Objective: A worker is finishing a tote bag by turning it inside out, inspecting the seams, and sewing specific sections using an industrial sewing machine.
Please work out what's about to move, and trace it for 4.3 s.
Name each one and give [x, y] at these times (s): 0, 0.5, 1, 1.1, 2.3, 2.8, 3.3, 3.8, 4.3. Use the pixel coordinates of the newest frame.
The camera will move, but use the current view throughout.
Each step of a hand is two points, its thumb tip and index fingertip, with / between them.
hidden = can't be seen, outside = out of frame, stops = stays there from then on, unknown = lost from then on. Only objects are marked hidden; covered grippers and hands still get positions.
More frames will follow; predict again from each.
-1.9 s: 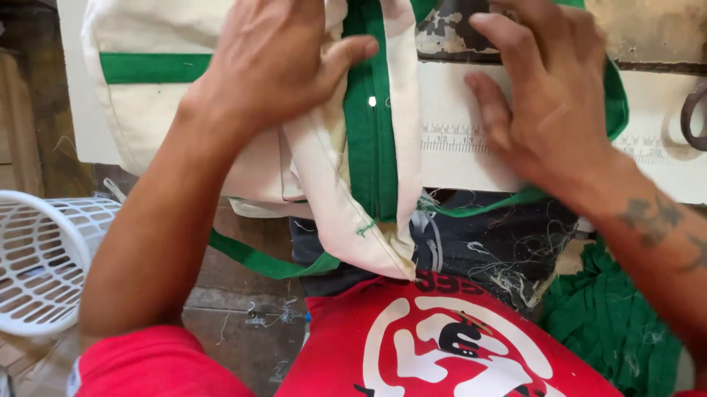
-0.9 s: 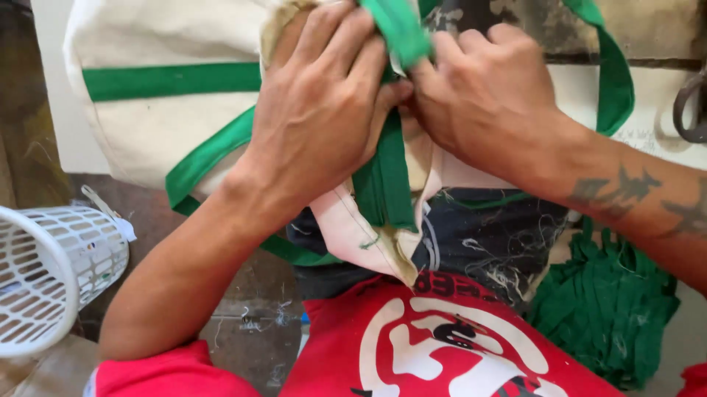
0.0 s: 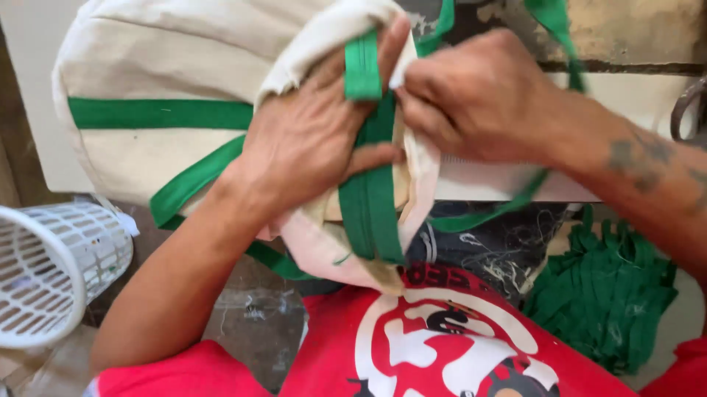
cream tote bag with green straps: [254, 127] [255, 135] [260, 138] [254, 136] [226, 104] [207, 84] stops
white sewing thread: hidden hidden hidden hidden hidden [602, 33] [559, 38] [484, 59] [514, 83]
left hand: [406, 161]/[398, 26] [399, 146]/[385, 107] [381, 142]/[342, 157] [388, 113]/[372, 85] outside [431, 13]/[433, 36] outside [480, 36]/[418, 12] outside
right hand: [404, 98]/[440, 108] [387, 96]/[420, 97] [418, 94]/[465, 89] [385, 112]/[455, 74] [544, 3]/outside [589, 54]/[596, 23] [573, 52]/[587, 24] [506, 70]/[488, 57] [537, 107]/[523, 96]

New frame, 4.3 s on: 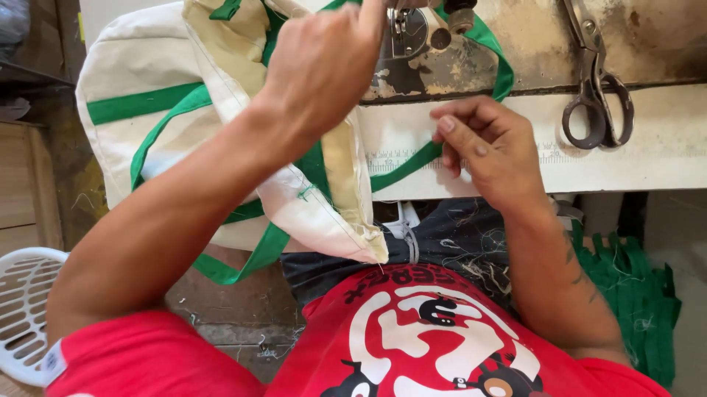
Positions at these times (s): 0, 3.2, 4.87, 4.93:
left hand: [371, 26]/[366, 40] [391, 27]/[376, 36] [384, 38]/[378, 29] [384, 61]/[378, 60]
right hand: [442, 121]/[435, 115] [436, 26]/[446, 45] [535, 41]/[538, 12] [552, 37]/[531, 60]

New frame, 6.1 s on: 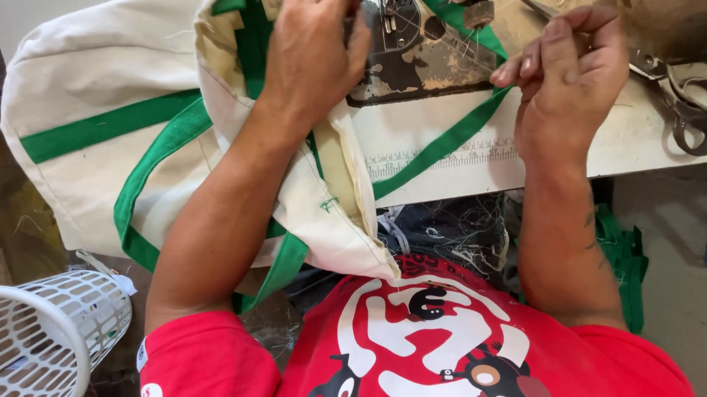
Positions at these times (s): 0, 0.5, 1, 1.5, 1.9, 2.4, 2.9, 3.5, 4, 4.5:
cream tote bag with green straps: [193, 132] [193, 132] [193, 132] [193, 132] [193, 132] [193, 132] [193, 132] [193, 132] [212, 164] [238, 164]
white sewing thread: [464, 60] [444, 60] [470, 59] [458, 81] [448, 99] [401, 52] [416, 59] [410, 118] hidden hidden
left hand: [361, 17]/[349, 14] [337, 19]/[341, 20] [404, 32]/[379, 30] [372, 34]/[362, 10] [416, 79]/[433, 79] [389, 84]/[418, 83] [418, 99]/[426, 99] [421, 98]/[431, 62] [256, 36]/[276, 38] [299, 60]/[273, 39]
right hand: [543, 24]/[554, 30] [518, 27]/[523, 28] [468, 73]/[476, 74] [429, 62]/[435, 74] [458, 108]/[463, 112] [457, 25]/[503, 6] [463, 23]/[499, 32] [416, 82]/[415, 88] [384, 106]/[390, 84] [333, 131]/[336, 118]

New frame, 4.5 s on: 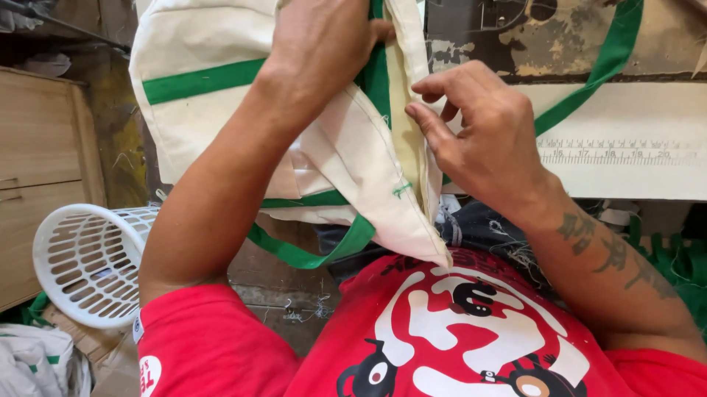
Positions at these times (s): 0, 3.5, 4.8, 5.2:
cream tote bag with green straps: [309, 127] [308, 104] [287, 115] [280, 112]
left hand: [385, 29]/[363, 5] [387, 10]/[393, 15] [361, 127]/[347, 66] [368, 106]/[356, 68]
right hand: [411, 102]/[418, 89] [410, 99]/[405, 78] [391, 104]/[390, 38] [383, 100]/[387, 38]

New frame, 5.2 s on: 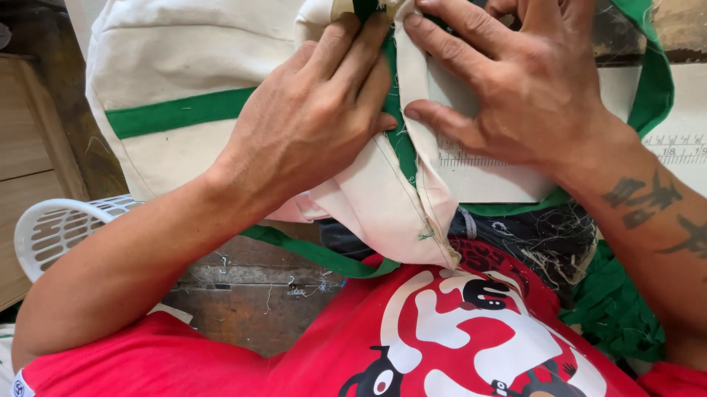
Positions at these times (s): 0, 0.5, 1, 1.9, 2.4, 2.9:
cream tote bag with green straps: [276, 121] [286, 132] [365, 115] [360, 109] [370, 120] [374, 111]
left hand: [386, 107]/[372, 61] [390, 93]/[399, 5] [489, 53]/outside [495, 40]/[458, 5] [503, 57]/outside outside/[456, 7]

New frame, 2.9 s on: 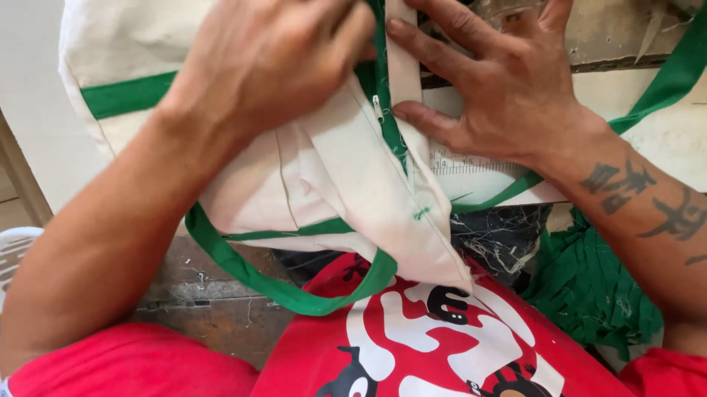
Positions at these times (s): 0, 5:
cream tote bag with green straps: [271, 138] [266, 167]
left hand: [349, 24]/[331, 40] [390, 113]/[413, 56]
right hand: [392, 102]/[388, 27] outside

